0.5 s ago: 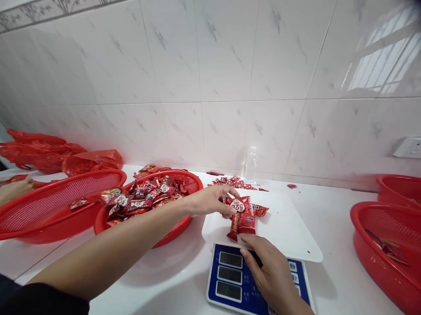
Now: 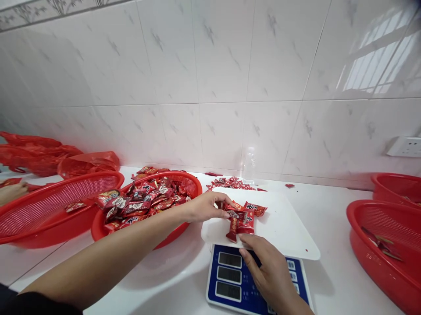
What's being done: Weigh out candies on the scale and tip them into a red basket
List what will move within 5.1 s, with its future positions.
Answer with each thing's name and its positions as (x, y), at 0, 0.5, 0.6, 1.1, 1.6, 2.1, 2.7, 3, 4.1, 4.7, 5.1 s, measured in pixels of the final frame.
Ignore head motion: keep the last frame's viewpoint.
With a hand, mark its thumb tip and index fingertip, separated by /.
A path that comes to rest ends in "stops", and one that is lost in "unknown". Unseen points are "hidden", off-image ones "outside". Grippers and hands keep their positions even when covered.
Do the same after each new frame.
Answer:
bunch of red wrapped candies: (244, 219) (244, 219) (244, 219) (244, 219) (244, 219) (244, 219) (244, 219) (244, 219) (244, 219) (219, 218) (233, 223)
red 520 candy packet: (232, 211) (251, 237) (251, 238) (225, 220) (225, 220) (225, 220) (225, 220) (225, 220) hidden hidden hidden
red and white snack packet: hidden hidden hidden hidden hidden (231, 220) (253, 248) (245, 242) (218, 222) (223, 227) (227, 226)
left hand: (233, 218)/(235, 212) (236, 231)/(241, 239) (234, 232)/(241, 241) (203, 201)/(213, 203) unknown
right hand: (243, 251)/(239, 238) (259, 253)/(248, 238) (260, 249)/(249, 238) (258, 248)/(250, 243) (256, 248)/(249, 242) (254, 254)/(247, 244) (254, 258)/(248, 246) (253, 258)/(246, 253) (254, 216)/(256, 203) (248, 231)/(246, 213) (264, 243)/(261, 228)

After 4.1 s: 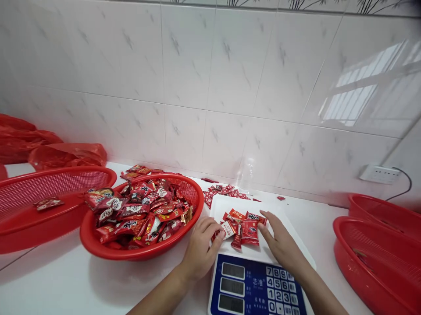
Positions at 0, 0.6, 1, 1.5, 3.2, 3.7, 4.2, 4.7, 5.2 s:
red and white snack packet: (225, 230) (231, 235) (234, 234) hidden hidden hidden hidden hidden hidden
left hand: (223, 234)/(226, 234) (231, 249)/(235, 240) (245, 260)/(245, 213) (259, 241)/(255, 216) unknown
right hand: (259, 225)/(259, 213) (255, 240)/(251, 222) (270, 253)/(266, 238) (281, 254)/(274, 245) unknown

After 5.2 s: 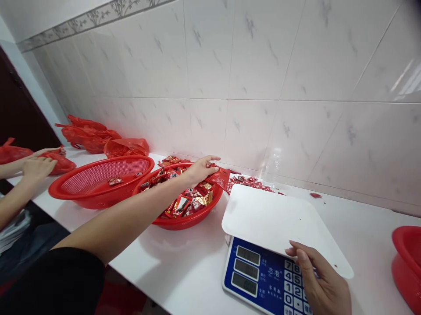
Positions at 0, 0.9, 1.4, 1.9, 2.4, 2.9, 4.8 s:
large red and yellow packet: (219, 178) (283, 229) stops
dark red candy packet: hidden hidden hidden hidden (214, 175) (239, 226) (247, 227)
long dark red candy: hidden hidden hidden hidden (215, 162) (263, 212) (283, 214)
left hand: (219, 169)/(221, 160) (262, 233)/(265, 215) (212, 190)/(212, 187) (213, 189)/(213, 185) (225, 165)/(220, 167) (261, 200)/(258, 195) unknown
right hand: (297, 255)/(290, 247) (298, 250)/(290, 246) (296, 251)/(288, 248) (300, 253)/(290, 253) (299, 254)/(290, 252) (296, 252)/(287, 250) (284, 254)/(279, 245)

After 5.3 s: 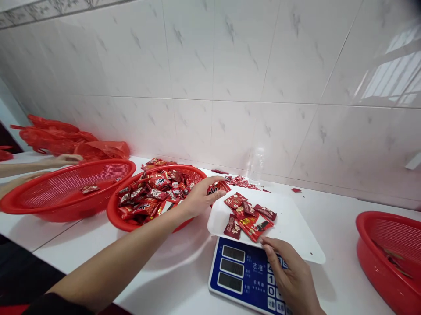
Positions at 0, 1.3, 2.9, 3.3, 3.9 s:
large red and yellow packet: (255, 227) (239, 217) (252, 224) (252, 224) (242, 230)
dark red candy packet: (233, 227) (229, 226) (225, 217) stops
long dark red candy: (265, 212) hidden (311, 199) hidden hidden
red candy packet: (219, 187) hidden (301, 185) hidden hidden
left hand: (224, 191)/(225, 180) (226, 226)/(231, 214) (217, 214)/(222, 206) (217, 214)/(222, 206) (220, 216)/(227, 218)
right hand: (267, 250)/(262, 241) (240, 228)/(243, 200) (310, 198)/(312, 199) unknown

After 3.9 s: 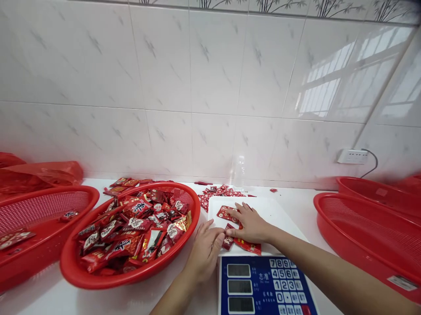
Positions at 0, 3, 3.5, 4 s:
long gold packet: hidden hidden (182, 190) (224, 217)
left hand: (222, 235)/(228, 234) (192, 226)/(192, 223) (183, 189)/(181, 189) (223, 199)/(223, 195)

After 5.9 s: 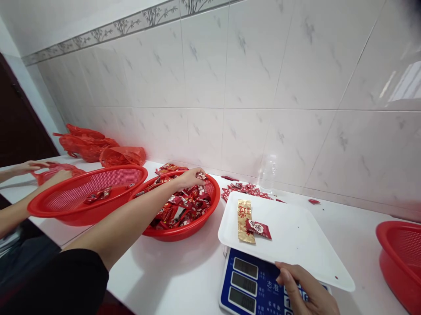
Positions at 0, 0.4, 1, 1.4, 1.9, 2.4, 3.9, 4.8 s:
maroon candy with white label: (259, 229) (259, 229) (259, 229) (259, 229) (259, 229) (259, 229) (269, 222) (271, 223)
handful of red candies: (201, 176) (235, 200) (243, 211) (243, 214) (244, 220) (242, 222) (261, 232) (255, 231)
left hand: (208, 184)/(206, 178) (245, 197)/(242, 189) (249, 192)/(250, 195) (248, 201)/(250, 195) (239, 215)/(246, 203) (234, 212)/(237, 202) (263, 250)/(263, 215) (211, 210)/(212, 205)

